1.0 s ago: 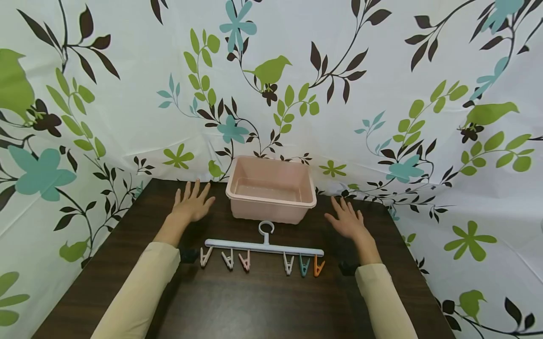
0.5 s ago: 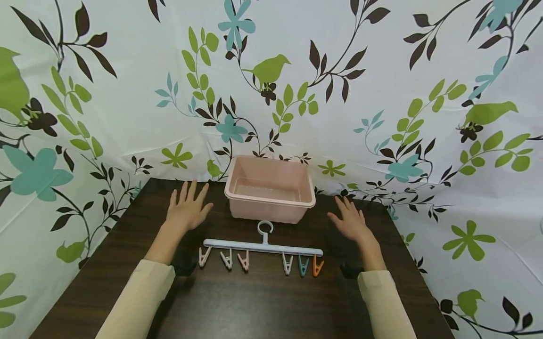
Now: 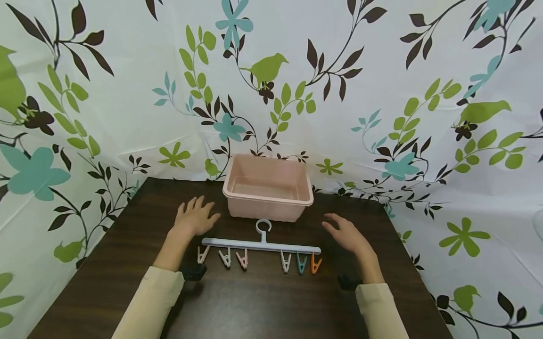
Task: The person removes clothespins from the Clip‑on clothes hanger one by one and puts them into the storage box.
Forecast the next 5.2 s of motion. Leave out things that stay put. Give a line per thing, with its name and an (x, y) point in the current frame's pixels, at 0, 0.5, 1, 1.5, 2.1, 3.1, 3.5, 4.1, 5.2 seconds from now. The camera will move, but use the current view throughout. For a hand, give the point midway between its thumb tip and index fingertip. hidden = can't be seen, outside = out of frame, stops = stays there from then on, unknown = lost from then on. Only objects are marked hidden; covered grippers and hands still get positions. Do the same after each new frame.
left hand: (210, 209) (227, 237) (226, 248) (223, 248) (225, 247) (225, 250) (225, 251) (226, 252) (229, 247)
right hand: (322, 221) (306, 238) (301, 249) (300, 253) (298, 253) (301, 253) (301, 253) (302, 255) (306, 251)

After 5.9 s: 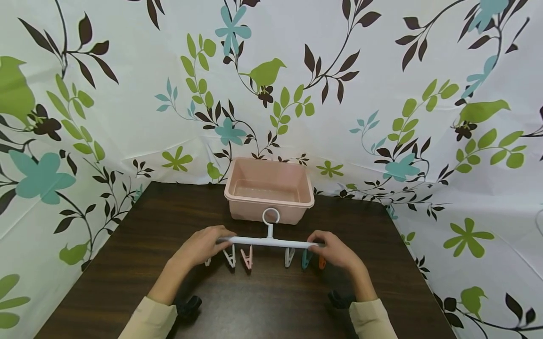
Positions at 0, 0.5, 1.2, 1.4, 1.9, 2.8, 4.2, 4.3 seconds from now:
light blue clip-on hanger: (270, 242) (270, 240) (271, 240) (270, 239) (270, 234) (269, 227) (268, 205) (268, 204)
orange clothespin: (322, 263) (318, 255) (319, 254) (319, 254) (319, 249) hidden (321, 211) (321, 209)
teal clothespin: (306, 259) (305, 253) (304, 252) (304, 251) (305, 245) (306, 235) (305, 213) (305, 211)
left hand: (230, 244) (230, 242) (229, 242) (229, 242) (228, 238) (231, 233) (226, 212) (226, 211)
right hand: (307, 250) (308, 248) (308, 247) (308, 247) (308, 241) (310, 231) (329, 202) (329, 203)

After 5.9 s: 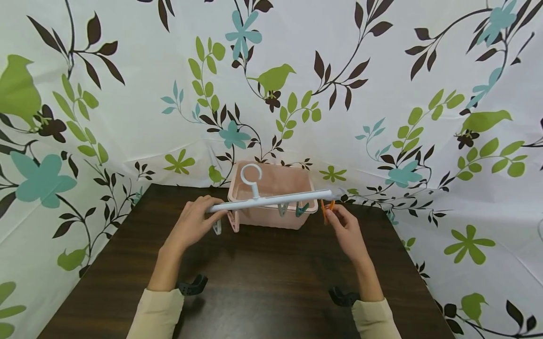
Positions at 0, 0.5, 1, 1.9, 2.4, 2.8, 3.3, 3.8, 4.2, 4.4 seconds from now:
right hand: (325, 213) (324, 210) (326, 209) (332, 207) (334, 201) (333, 205) (331, 204) stops

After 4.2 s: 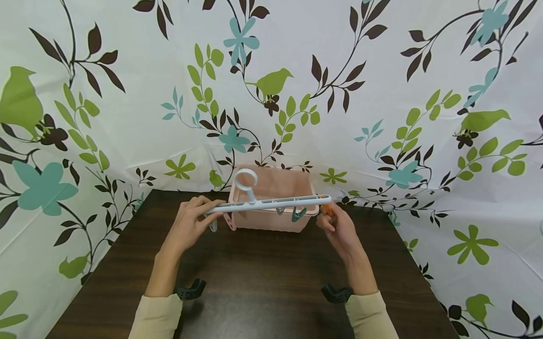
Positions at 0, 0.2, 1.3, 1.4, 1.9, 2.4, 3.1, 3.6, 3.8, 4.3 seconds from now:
light blue clip-on hanger: (257, 204) (257, 204) (252, 198) (252, 198) (253, 199) (251, 198) (252, 198) (253, 199) (253, 199) (249, 196)
orange clothespin: (327, 209) (327, 209) (319, 201) (315, 200) (308, 197) (297, 187) (293, 185) hidden hidden hidden
right hand: (326, 208) (327, 207) (319, 201) (316, 200) (305, 195) (298, 193) (291, 193) (293, 188) (296, 185) (300, 179)

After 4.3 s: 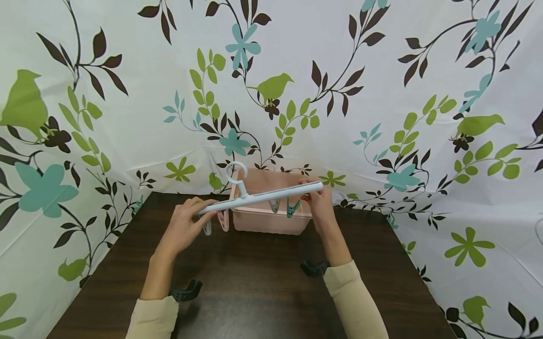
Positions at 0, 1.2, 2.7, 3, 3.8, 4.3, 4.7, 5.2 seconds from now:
right hand: (300, 182) (289, 197) (288, 203) (289, 203) (288, 202) (290, 200) (292, 200) (299, 203)

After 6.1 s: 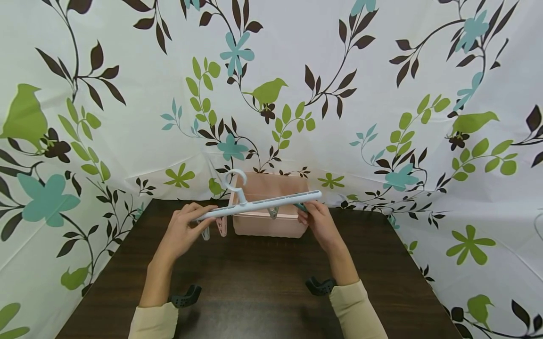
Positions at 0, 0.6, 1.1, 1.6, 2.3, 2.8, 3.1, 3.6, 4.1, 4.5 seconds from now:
teal clothespin: (301, 208) (300, 209) (301, 212) (299, 213) (299, 210) (299, 208) (293, 204) (283, 191) (279, 189) (277, 190)
right hand: (299, 206) (300, 208) (301, 211) (300, 211) (294, 207) (296, 204) (292, 200) (285, 192) (278, 189) (273, 191)

